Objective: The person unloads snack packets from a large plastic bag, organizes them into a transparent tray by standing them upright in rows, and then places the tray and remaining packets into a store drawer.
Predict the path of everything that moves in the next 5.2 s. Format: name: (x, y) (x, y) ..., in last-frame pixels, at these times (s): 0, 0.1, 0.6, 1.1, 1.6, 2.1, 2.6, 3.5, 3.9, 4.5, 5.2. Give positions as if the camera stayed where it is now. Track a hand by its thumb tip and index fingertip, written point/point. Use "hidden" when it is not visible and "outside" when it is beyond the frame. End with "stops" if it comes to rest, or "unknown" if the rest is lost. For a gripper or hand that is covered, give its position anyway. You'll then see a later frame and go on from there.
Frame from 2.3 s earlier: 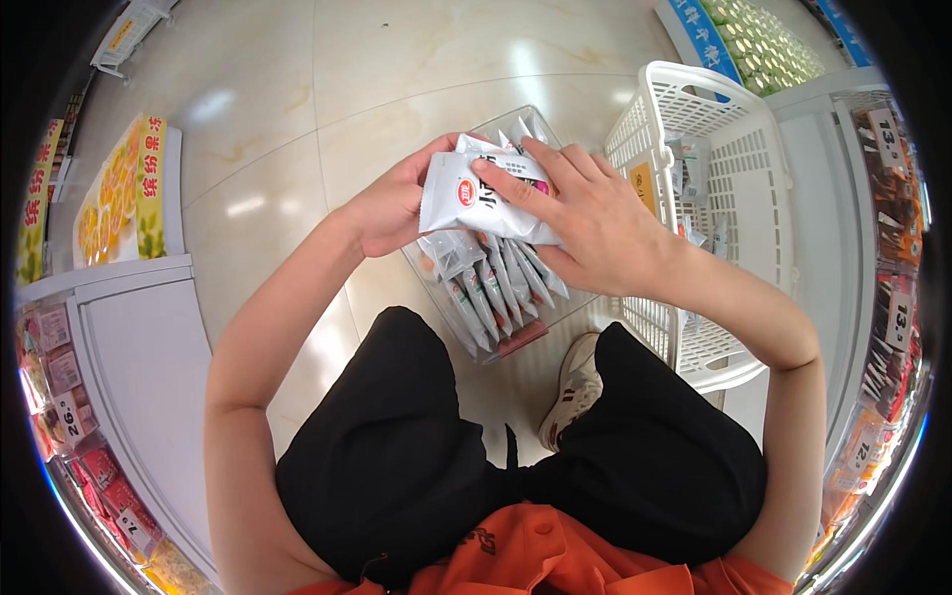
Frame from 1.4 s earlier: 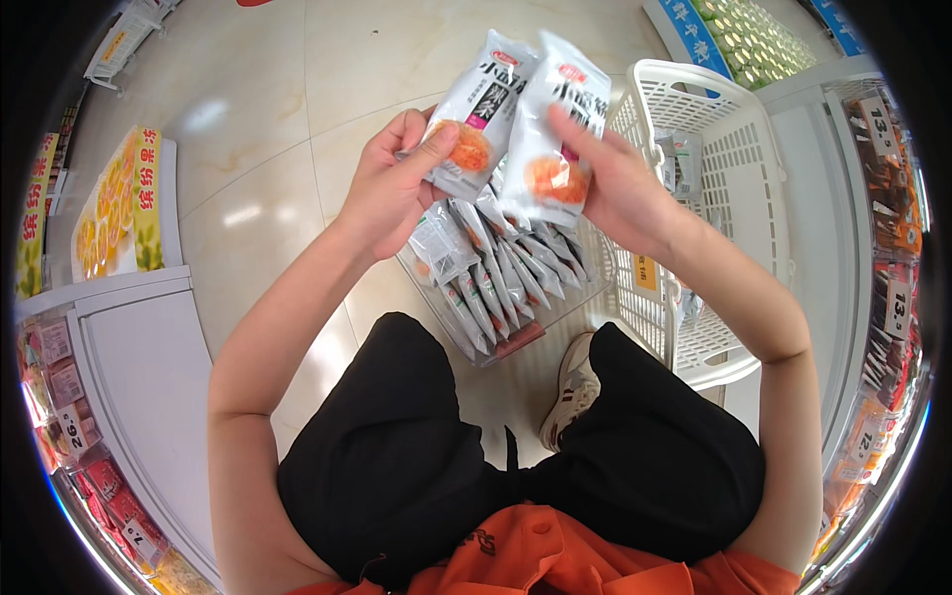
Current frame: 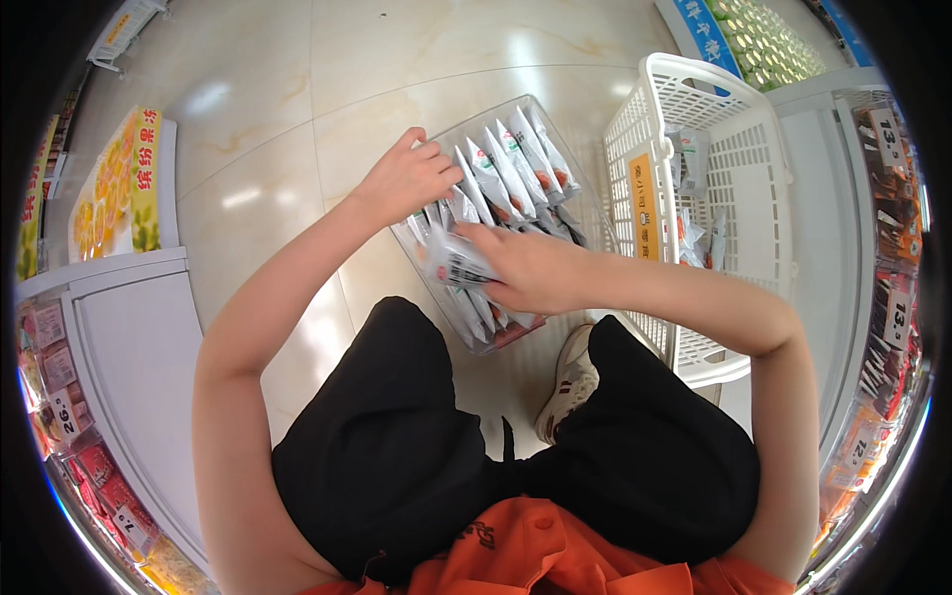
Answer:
white snack packet: (464, 262) (435, 239) (429, 209) (429, 223) stops
white snack packet: hidden hidden hidden hidden hidden hidden hidden (674, 250) (700, 230) (469, 277) (440, 317)
left hand: (441, 194)/(441, 180) (443, 188)/(447, 177) (410, 214)/(428, 184) (407, 225)/(414, 203) (406, 211)/(398, 188) (400, 180)/(399, 170) (401, 212)/(431, 190) (419, 198)/(476, 179) (411, 221)/(451, 155) (402, 209)/(414, 194) (402, 203)/(406, 187)
right hand: (494, 287)/(475, 234) (469, 271)/(453, 225) (437, 246)/(433, 191) (462, 267)/(452, 260) (464, 264)/(483, 258) (478, 280)/(480, 278) (475, 258)/(485, 245) (664, 225)/(670, 232) (699, 219)/(715, 220) (503, 279)/(518, 277) (468, 303)/(469, 307)

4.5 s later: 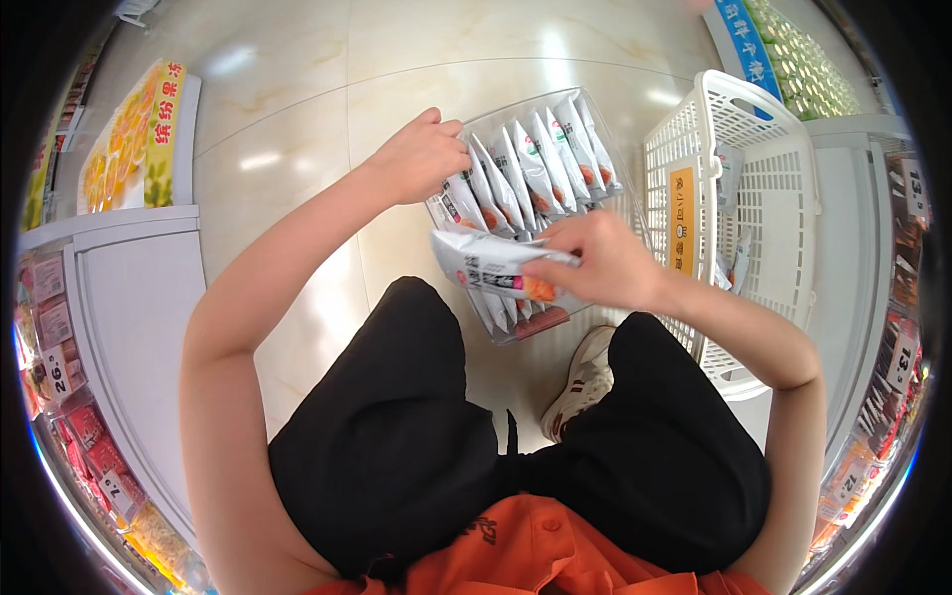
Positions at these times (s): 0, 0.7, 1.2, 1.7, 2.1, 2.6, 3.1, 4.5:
white snack packet: (501, 265) (463, 302) (459, 299) (462, 307) (455, 292) (491, 283) (645, 246) (624, 233)
left hand: (435, 187)/(449, 173) (436, 180)/(442, 164) (423, 175)/(435, 180) (434, 169)/(430, 169) (420, 167)/(431, 164) (444, 160)/(461, 143) (498, 203)/(515, 143) (556, 260)/(588, 244)
right hand: (540, 271)/(554, 271) (496, 292)/(495, 295) (491, 291)/(494, 291) (497, 302)/(500, 308) (481, 276)/(490, 278) (514, 262)/(521, 254) (663, 256)/(678, 253) (717, 264)/(727, 254)

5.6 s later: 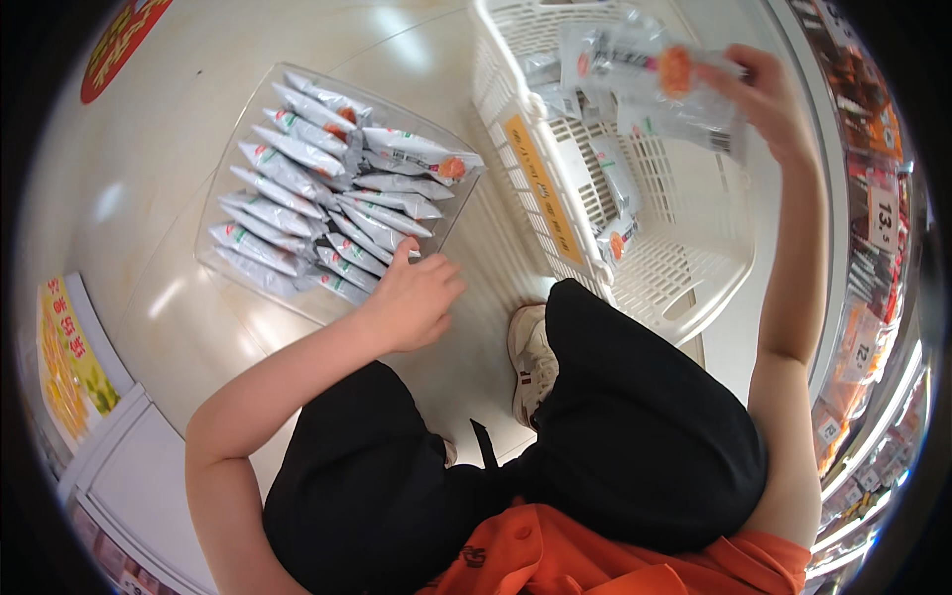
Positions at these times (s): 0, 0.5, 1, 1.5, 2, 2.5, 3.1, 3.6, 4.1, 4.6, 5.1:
clear plastic tray: (339, 198) (325, 181) stops
white snack packet: (684, 116) (391, 125) (379, 120) (320, 246) (299, 201) (379, 149) (370, 153) (375, 151) (381, 149) stops
white snack packet: (632, 62) (292, 189) (273, 203) (398, 277) (280, 215) (389, 139) (378, 138) (384, 136) (390, 134) stops
white snack packet: (654, 104) (360, 262) (287, 303) (305, 389) (273, 298) (258, 231) (262, 214) (232, 203) (234, 172) (332, 221) (358, 167)
left hand: (441, 323)/(454, 288) (327, 139)/(364, 125) (311, 204)/(293, 165) (379, 283)/(385, 223) (353, 203)/(311, 155) (283, 192)/(261, 155) (256, 164)/(271, 156) (202, 141)/(211, 137) (192, 148)/(219, 130) (306, 187)/(343, 179) (386, 192)/(359, 178)
right hand: (702, 73)/(714, 79) (420, 182)/(462, 184) (480, 83)/(503, 68) (282, 207)/(278, 140) (270, 218)/(295, 155) (414, 164)/(410, 130) (364, 152)/(349, 93) (309, 236)/(332, 218) (375, 205)/(386, 207) (363, 217)/(392, 193) (415, 191)/(417, 170)

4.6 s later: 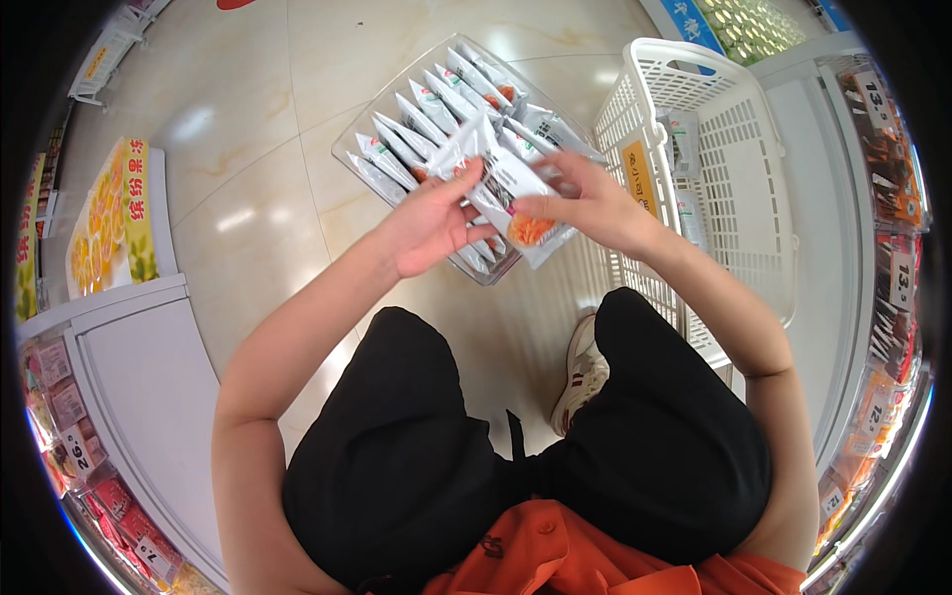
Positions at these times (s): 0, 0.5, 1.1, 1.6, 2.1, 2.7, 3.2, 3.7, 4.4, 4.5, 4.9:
white snack packet: (506, 190) (505, 160) (519, 164) stops
white snack packet: hidden hidden hidden (659, 139) (657, 145) (748, 77) (562, 84) (535, 51) (480, 87) (478, 87) (499, 89)
white snack packet: hidden hidden hidden (679, 130) (675, 139) (758, 157) (613, 172) (605, 138) (531, 73) (528, 73) (576, 78)
left hand: (474, 156)/(498, 164) (520, 190)/(490, 170) (539, 204)/(489, 170) (548, 213)/(509, 178) (520, 223)/(503, 167) (552, 175)/(549, 121) (541, 109)/(524, 104) (551, 121)/(501, 52) (565, 145)/(545, 111) (567, 151)/(548, 113) (563, 174)/(551, 109)
right hand: (520, 199)/(537, 192) (536, 199)/(544, 183) (598, 73)/(604, 70) (663, 147)/(679, 149) (670, 170)/(676, 160) (750, 114)/(743, 123) (611, 174)/(625, 179) (620, 154)/(635, 138) (540, 111)/(540, 99) stops

